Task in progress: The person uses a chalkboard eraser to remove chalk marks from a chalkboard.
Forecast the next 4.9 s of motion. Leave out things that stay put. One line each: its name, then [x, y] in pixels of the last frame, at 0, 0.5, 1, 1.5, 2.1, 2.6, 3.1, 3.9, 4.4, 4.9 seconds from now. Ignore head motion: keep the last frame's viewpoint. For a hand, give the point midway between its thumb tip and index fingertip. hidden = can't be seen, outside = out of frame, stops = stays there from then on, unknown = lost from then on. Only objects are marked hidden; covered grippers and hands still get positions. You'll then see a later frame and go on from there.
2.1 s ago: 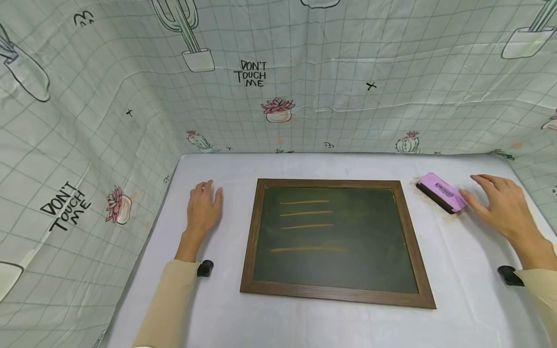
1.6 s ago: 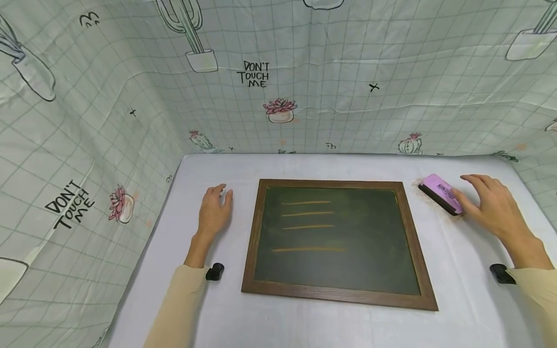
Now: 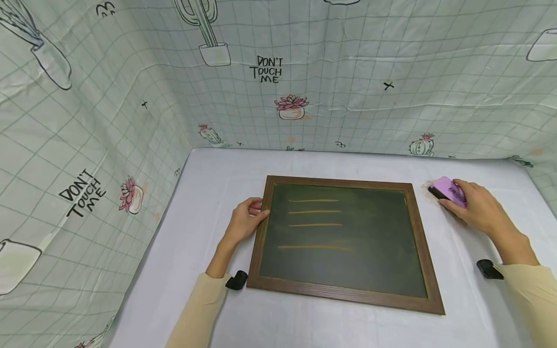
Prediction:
purple chalkboard eraser: [452, 195] [449, 191] [439, 188] [426, 186] [405, 185] [390, 186] [376, 190] [358, 196] [356, 196] [349, 196]
right hand: [446, 191] [444, 190] [435, 188] [420, 186] [401, 185] [384, 186] [370, 190] [353, 198] [351, 197] [345, 196]

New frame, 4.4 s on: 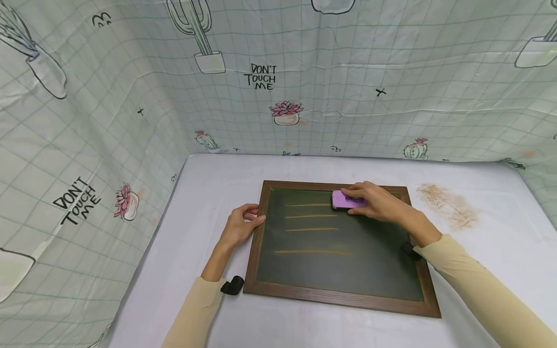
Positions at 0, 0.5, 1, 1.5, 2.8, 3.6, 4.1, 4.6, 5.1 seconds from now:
purple chalkboard eraser: [351, 200] [344, 200] [336, 201] [326, 200] [297, 201] [296, 201] [307, 201] [317, 201] [331, 202]
right hand: [346, 201] [340, 200] [332, 200] [322, 201] [294, 203] [294, 203] [304, 203] [315, 203] [328, 203]

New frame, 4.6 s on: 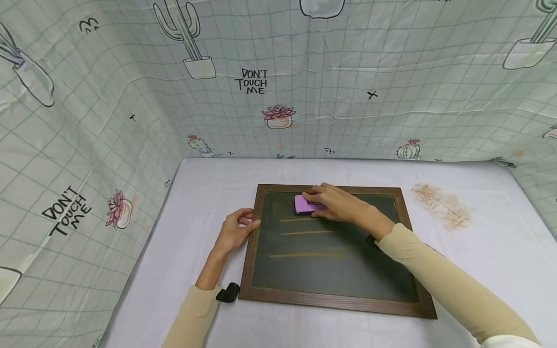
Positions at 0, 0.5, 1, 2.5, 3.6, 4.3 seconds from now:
purple chalkboard eraser: [312, 204] [326, 204] [339, 205] [367, 206] [357, 219] [345, 218]
right hand: [309, 205] [322, 205] [335, 205] [362, 206] [351, 219] [339, 218]

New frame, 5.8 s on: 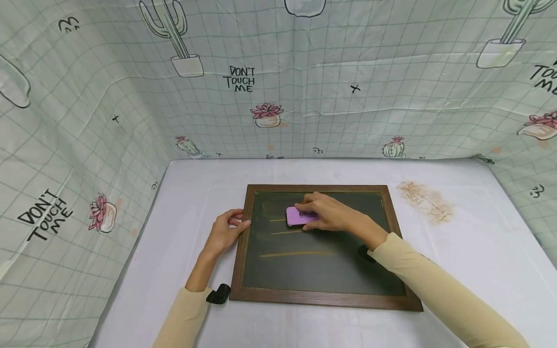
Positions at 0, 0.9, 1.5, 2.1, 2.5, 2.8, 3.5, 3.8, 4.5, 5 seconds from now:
purple chalkboard eraser: [304, 216] [288, 217] [280, 217] [288, 217] [299, 214] [310, 214] [329, 213] [337, 212] [343, 213] [349, 222]
right hand: [301, 217] [286, 219] [277, 218] [286, 218] [296, 216] [307, 215] [325, 214] [333, 214] [338, 214] [344, 224]

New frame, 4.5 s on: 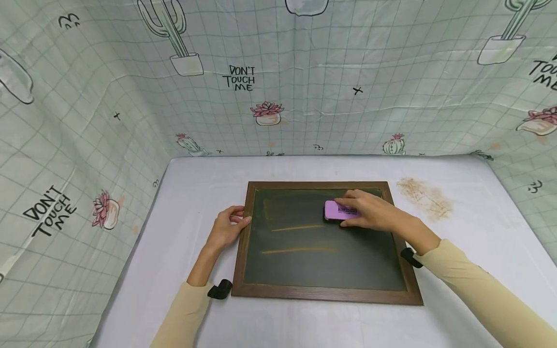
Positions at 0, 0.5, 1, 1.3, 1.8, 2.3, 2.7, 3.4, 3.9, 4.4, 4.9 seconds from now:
purple chalkboard eraser: [344, 211] [349, 220] [348, 224] [344, 223] [337, 222] [328, 222] [321, 224] [303, 226] [294, 227] [282, 230] [276, 231]
right hand: [339, 212] [345, 222] [343, 225] [338, 225] [332, 223] [324, 223] [316, 225] [300, 228] [292, 230] [280, 233] [275, 233]

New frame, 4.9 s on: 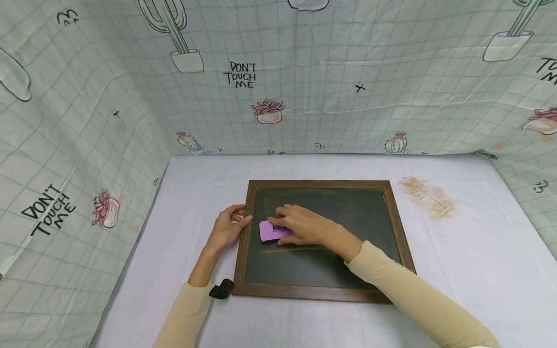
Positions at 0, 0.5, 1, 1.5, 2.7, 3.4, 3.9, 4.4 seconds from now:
purple chalkboard eraser: [277, 230] [285, 230] [301, 230] [317, 229] [347, 229] [362, 235] [363, 248] [359, 248]
right hand: [276, 233] [284, 232] [299, 232] [313, 230] [343, 229] [358, 237] [358, 248] [353, 249]

